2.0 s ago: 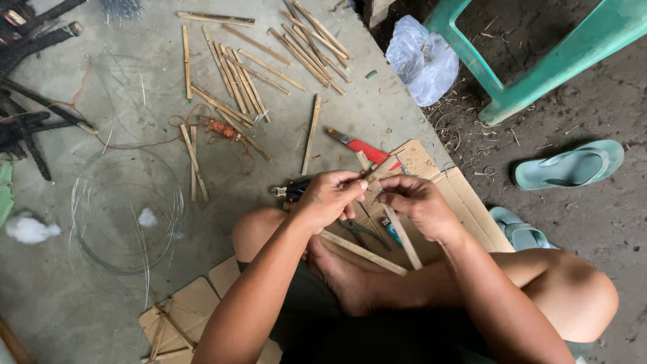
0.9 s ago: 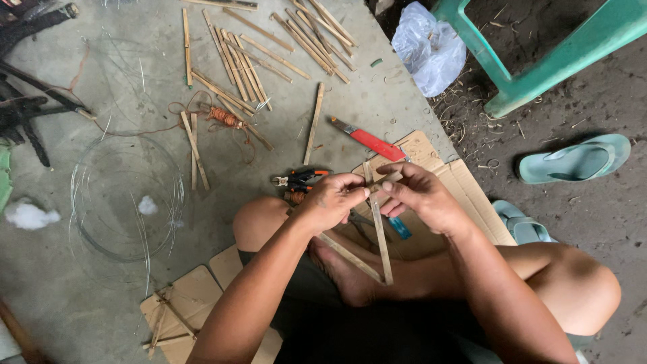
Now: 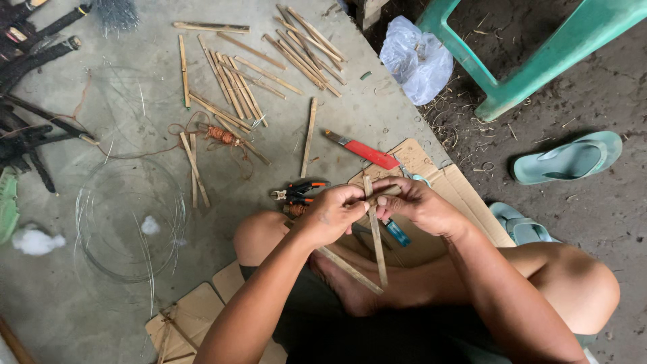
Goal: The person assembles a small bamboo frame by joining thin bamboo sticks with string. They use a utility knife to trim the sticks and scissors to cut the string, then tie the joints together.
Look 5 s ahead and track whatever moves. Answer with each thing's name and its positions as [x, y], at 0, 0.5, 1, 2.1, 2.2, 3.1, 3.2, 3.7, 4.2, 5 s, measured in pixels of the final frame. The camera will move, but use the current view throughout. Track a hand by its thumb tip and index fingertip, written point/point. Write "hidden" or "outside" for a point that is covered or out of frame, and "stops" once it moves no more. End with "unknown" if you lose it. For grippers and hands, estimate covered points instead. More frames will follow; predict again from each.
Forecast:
triangular bamboo stick frame: [362, 235] [359, 236] [379, 178] [375, 148] [373, 148] [364, 153] [364, 153] [362, 152] [352, 150] [349, 157]
left hand: [368, 205]/[369, 208] [372, 197]/[370, 197] [350, 207]/[331, 185] [337, 204]/[334, 191] [331, 199]/[335, 191] [330, 190]/[332, 187] [329, 189]/[330, 186] [325, 187]/[328, 184] [304, 185]/[306, 182] [301, 188]/[305, 193]
right hand: [380, 202]/[368, 191] [384, 192]/[380, 182] [444, 149]/[440, 143] [438, 156]/[435, 150] [436, 157]/[434, 153] [420, 164]/[422, 161] [420, 166]/[422, 161] [421, 164]/[418, 148] [410, 169]/[401, 166] [409, 182]/[393, 167]

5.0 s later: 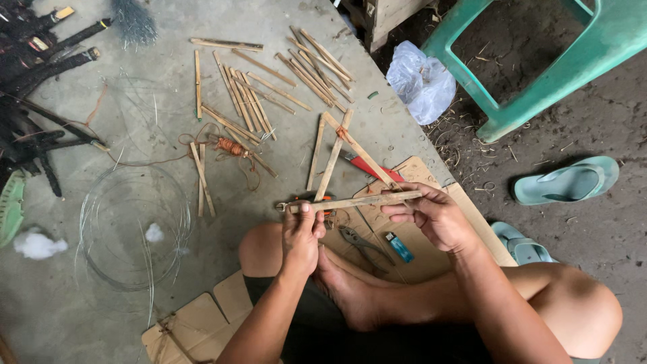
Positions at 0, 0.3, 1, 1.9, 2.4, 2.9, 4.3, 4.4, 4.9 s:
triangular bamboo stick frame: [354, 175] [356, 177] [355, 175] [368, 171] [361, 169] [355, 173] [376, 166] [367, 167] [368, 180]
left hand: [306, 204]/[310, 208] [311, 205]/[312, 207] [319, 208]/[316, 206] [332, 215]/[330, 206] [313, 193]/[310, 189] [298, 184]/[298, 187] [333, 197]/[338, 193] [327, 194]/[330, 193] [333, 203]/[324, 190]
right hand: [413, 200]/[397, 185] [413, 192]/[401, 190] [417, 185]/[409, 191] [432, 177]/[427, 183] [426, 182]/[410, 187] [414, 188]/[398, 194] [430, 176]/[423, 180] [419, 180]/[408, 186] [418, 185]/[414, 191]

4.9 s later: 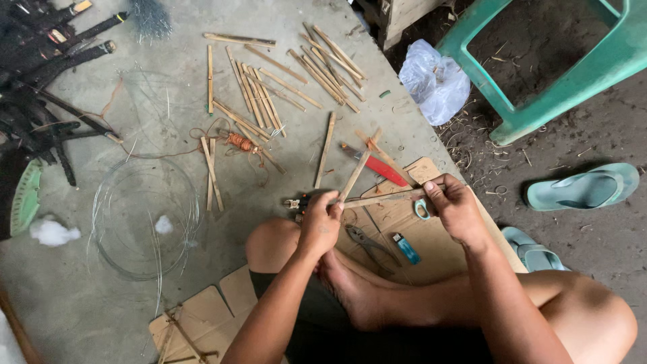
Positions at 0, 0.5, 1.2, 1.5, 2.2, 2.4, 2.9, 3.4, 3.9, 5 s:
triangular bamboo stick frame: [377, 179] [374, 198] [369, 177] [364, 174] [368, 174] [369, 172] [369, 176] [371, 176] [372, 176] [371, 184]
left hand: [341, 201]/[333, 187] [338, 228]/[341, 221] [324, 199]/[327, 203] [317, 197]/[316, 198] [328, 199]/[325, 196] [330, 198]/[326, 191] [335, 206]/[333, 197] [339, 210]/[328, 198] [346, 210]/[337, 203] [343, 216]/[345, 202]
right hand: [428, 185]/[424, 191] [435, 190]/[434, 199] [426, 184]/[425, 193] [416, 192]/[410, 189] [421, 194]/[414, 188] [424, 192]/[417, 187] [423, 187]/[418, 186] [428, 184]/[423, 182] [433, 183]/[431, 187] [434, 184]/[420, 183]

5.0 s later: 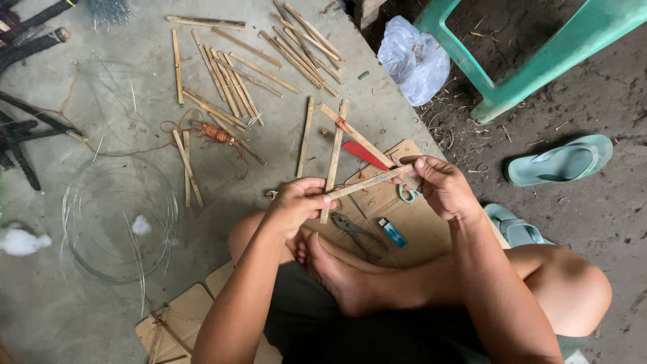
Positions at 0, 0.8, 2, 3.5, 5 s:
triangular bamboo stick frame: [356, 164] [357, 165] [351, 160] [358, 168] [339, 268]
left hand: [328, 198]/[330, 185] [332, 201]/[333, 188] [324, 189]/[315, 167] [338, 202]/[341, 188] [357, 239]/[345, 235]
right hand: [419, 161]/[405, 161] [430, 154]/[417, 158] [420, 163]/[415, 162] [420, 157]/[418, 158] [350, 223]/[346, 208]

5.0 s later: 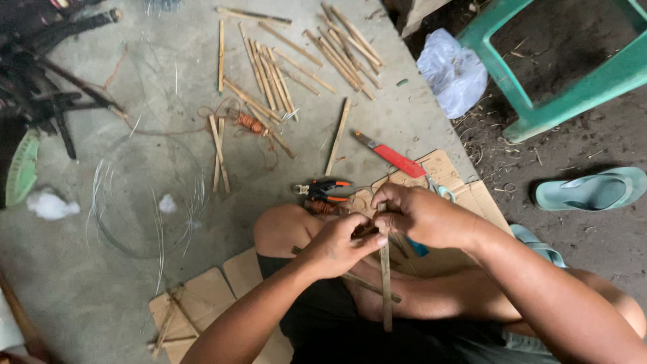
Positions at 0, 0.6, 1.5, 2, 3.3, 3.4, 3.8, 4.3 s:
triangular bamboo stick frame: [362, 265] [362, 252] [326, 225] [321, 240] [344, 253] [350, 250] [356, 250] [347, 252]
left hand: [383, 238]/[369, 234] [377, 211]/[367, 221] [334, 196]/[327, 200] [338, 209]/[322, 215] [369, 223]/[365, 197] [375, 230]/[370, 190] [393, 244]/[386, 227] [384, 241]/[384, 192]
right hand: [378, 221]/[375, 207] [367, 193]/[362, 187] [367, 152]/[358, 135] [382, 197]/[379, 189] [428, 183]/[422, 184] [415, 190]/[410, 189] [401, 213]/[394, 211] [421, 207]/[415, 204]

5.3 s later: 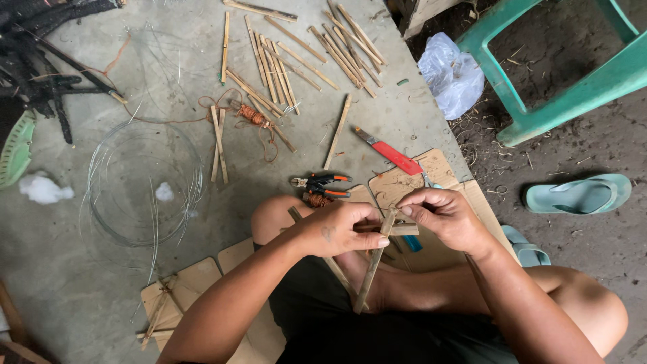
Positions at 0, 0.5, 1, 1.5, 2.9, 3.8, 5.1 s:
triangular bamboo stick frame: [352, 253] [343, 242] [315, 215] [321, 204] [328, 225] [329, 221] [324, 230]
left hand: [384, 243]/[382, 231] [381, 236]/[367, 217] [370, 226]/[356, 204] [370, 216]/[357, 189] [367, 219]/[351, 207] [367, 212]/[346, 204] [357, 205]/[342, 204]
right hand: [408, 211]/[402, 208] [407, 215]/[400, 211] [405, 240]/[393, 235] [377, 222]/[372, 220] [403, 239]/[384, 223] [392, 243]/[380, 231] [379, 220]/[372, 222]

